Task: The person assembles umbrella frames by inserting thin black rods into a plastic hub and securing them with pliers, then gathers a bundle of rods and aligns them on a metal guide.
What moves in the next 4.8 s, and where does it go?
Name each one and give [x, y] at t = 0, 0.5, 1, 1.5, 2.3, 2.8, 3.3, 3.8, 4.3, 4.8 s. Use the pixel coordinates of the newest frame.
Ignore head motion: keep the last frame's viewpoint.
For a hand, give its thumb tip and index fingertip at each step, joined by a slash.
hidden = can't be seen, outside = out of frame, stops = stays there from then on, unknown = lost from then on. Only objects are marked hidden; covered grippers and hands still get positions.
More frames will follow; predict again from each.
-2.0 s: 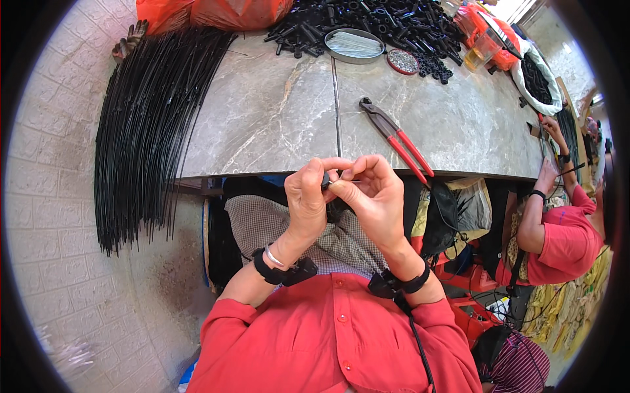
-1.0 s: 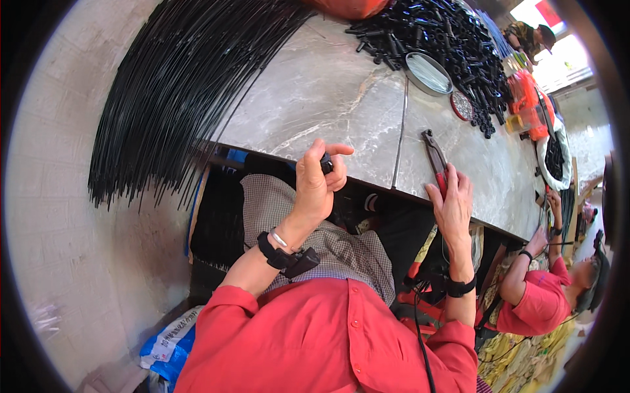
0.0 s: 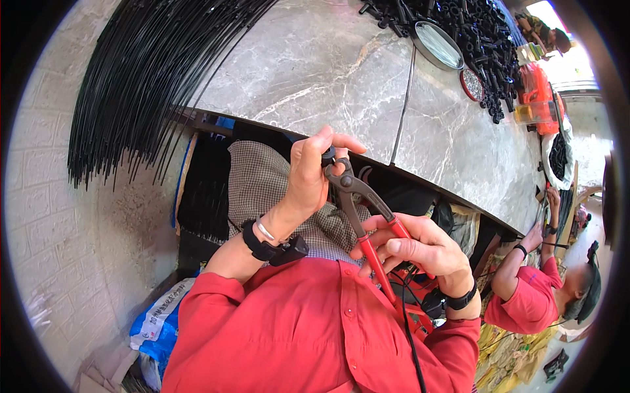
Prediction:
red-handled pliers: [368, 222] [378, 227] [382, 233] [390, 236] [450, 151] [452, 154] [454, 156] stops
assembled umbrella frame with black hub: [328, 157] [333, 176] [339, 179] [343, 178] [362, 149] [333, 180] [310, 204] [292, 223] [220, 206] hidden
left hand: [321, 127]/[357, 149] [333, 149]/[358, 179] [342, 158]/[361, 186] [341, 147]/[368, 176] [384, 157]/[388, 130] [471, 261]/[490, 223] [386, 181]/[373, 135] [268, 231]/[264, 219] [221, 219]/[217, 219] [197, 199]/[172, 197]
right hand: [390, 240]/[364, 225] [402, 251]/[376, 246] [392, 258]/[373, 251] [403, 262]/[382, 251] [451, 177]/[459, 153] [390, 204]/[393, 175] [427, 172]/[429, 161] [361, 268]/[371, 203] [393, 213]/[389, 197] [409, 217]/[407, 203]

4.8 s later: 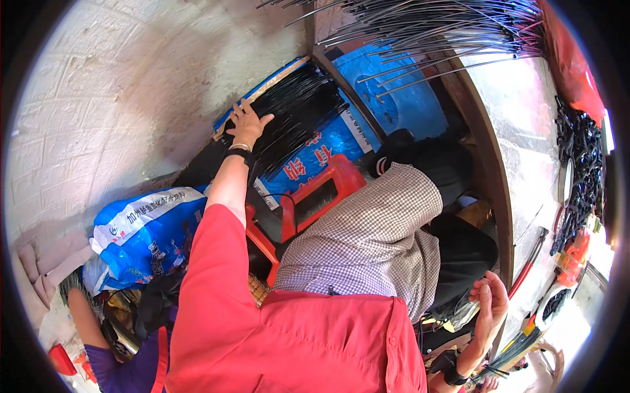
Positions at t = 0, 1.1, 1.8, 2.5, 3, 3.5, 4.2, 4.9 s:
bundle of black umbrella ribs: hidden hidden hidden [497, 103] [503, 113] [515, 128] [523, 133] [525, 131]
left hand: [269, 119]/[244, 99] [446, 49]/[466, 10] [448, 50]/[456, 36] [464, 121]/[446, 104] [467, 151]/[459, 158] [475, 159]/[467, 165] [479, 160]/[471, 158] [434, 36]/[436, 29]
right hand: [485, 285]/[487, 272] [490, 281]/[495, 267] [487, 284]/[491, 274] [495, 249]/[489, 231] [463, 164]/[447, 152] [480, 184]/[467, 181] [487, 192]/[473, 189] [485, 194]/[471, 191]

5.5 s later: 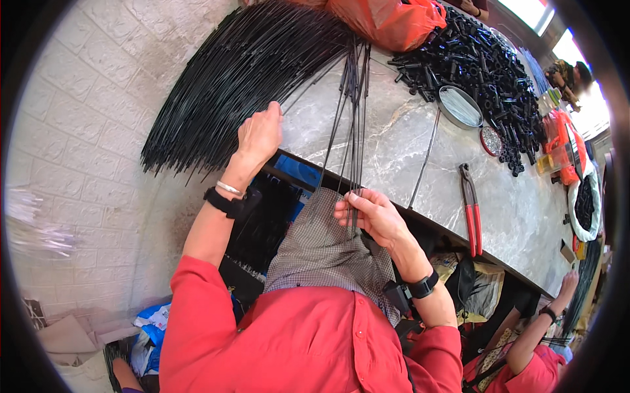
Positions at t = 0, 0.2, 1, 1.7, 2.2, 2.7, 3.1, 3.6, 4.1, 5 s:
bundle of black umbrella ribs: [352, 133] [357, 129] [347, 125] [374, 121] [478, 113] [515, 154] [485, 161] [540, 214] [521, 161] [546, 182]
single black umbrella rib: [303, 91] [318, 107] hidden hidden hidden hidden hidden hidden hidden hidden
left hand: [278, 119]/[274, 114] [303, 129]/[303, 117] [300, 156]/[305, 149] [307, 71]/[302, 40] [310, 67]/[302, 43] [440, 172]/[431, 184] [469, 159]/[477, 182] [455, 166]/[467, 172] [514, 207]/[504, 195] [445, 120]/[453, 126]
right hand: [351, 193]/[345, 199] [350, 192]/[342, 195] [327, 182]/[317, 182] [347, 175]/[337, 180] [472, 252]/[442, 232] [473, 267]/[454, 249] [451, 276]/[433, 258] [497, 259]/[488, 251] [464, 257]/[463, 247] [483, 258]/[473, 247]

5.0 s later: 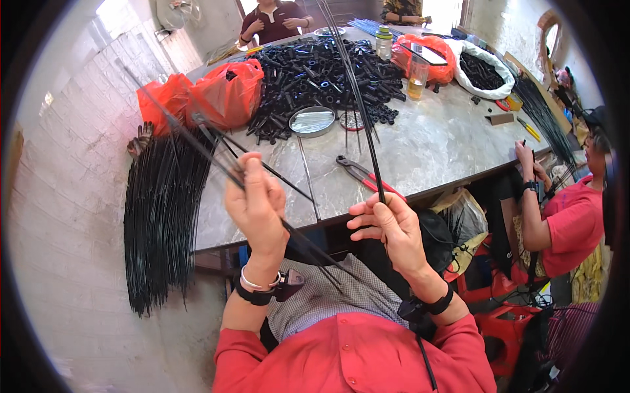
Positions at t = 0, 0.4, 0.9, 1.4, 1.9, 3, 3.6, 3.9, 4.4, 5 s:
bundle of black umbrella ribs: [362, 113] [296, 168] [292, 162] [288, 152] [306, 153] [288, 183] [298, 195] [300, 186] [296, 196] [327, 201]
left hand: [247, 161]/[262, 156] [296, 173]/[304, 160] [311, 168]/[317, 171] [305, 165]/[316, 161] [329, 171]/[337, 167] [309, 189]/[280, 145] [314, 193]/[307, 159] [320, 186]/[326, 169] [319, 203]/[322, 174] [329, 208]/[337, 196]
right hand: [380, 204]/[367, 205] [346, 242]/[332, 234] [349, 251]/[336, 240] [355, 238]/[343, 223] [359, 233]/[340, 239] [372, 277]/[358, 281] [367, 291]/[349, 280] [362, 276]/[346, 273] [358, 271]/[342, 270] [375, 271]/[358, 276]

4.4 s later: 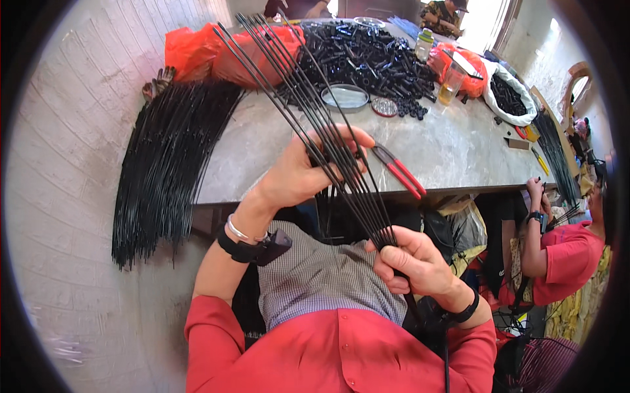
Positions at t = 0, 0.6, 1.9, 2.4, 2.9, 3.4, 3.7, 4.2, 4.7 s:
bundle of black umbrella ribs: [337, 159] [367, 171] [304, 189] [305, 195] [321, 199] [326, 201] stops
left hand: [362, 170]/[368, 143] [365, 180]/[372, 170] [325, 206]/[335, 197] [320, 206]/[336, 195] [328, 214]/[348, 199] [323, 211]/[348, 201] [325, 213]/[345, 203] [325, 213]/[351, 198] [328, 212]/[352, 199]
right hand: [384, 250]/[366, 247] [408, 250]/[387, 253] [325, 235]/[321, 237] [324, 227]/[321, 223] [355, 200]/[358, 205] [315, 167]/[321, 162] [314, 172]/[322, 168] [313, 160]/[322, 158] [314, 154]/[317, 148]

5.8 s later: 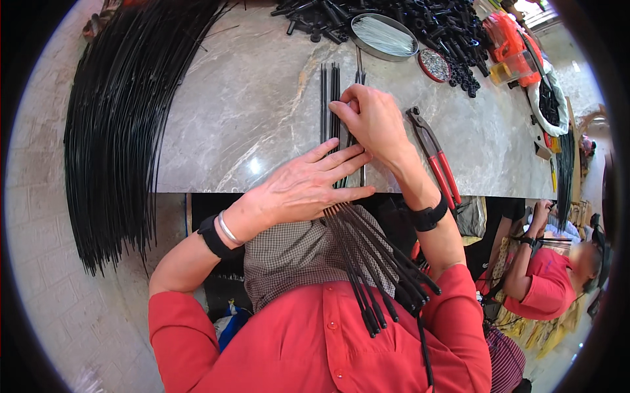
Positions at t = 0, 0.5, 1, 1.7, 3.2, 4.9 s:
thin silver wire: hidden hidden hidden hidden [367, 64] [359, 77]
right hand: [341, 106]/[348, 101] [344, 110]/[348, 101] [354, 119]/[358, 113] [353, 122]/[330, 107] [383, 66]/[380, 63] [378, 75]/[377, 75]

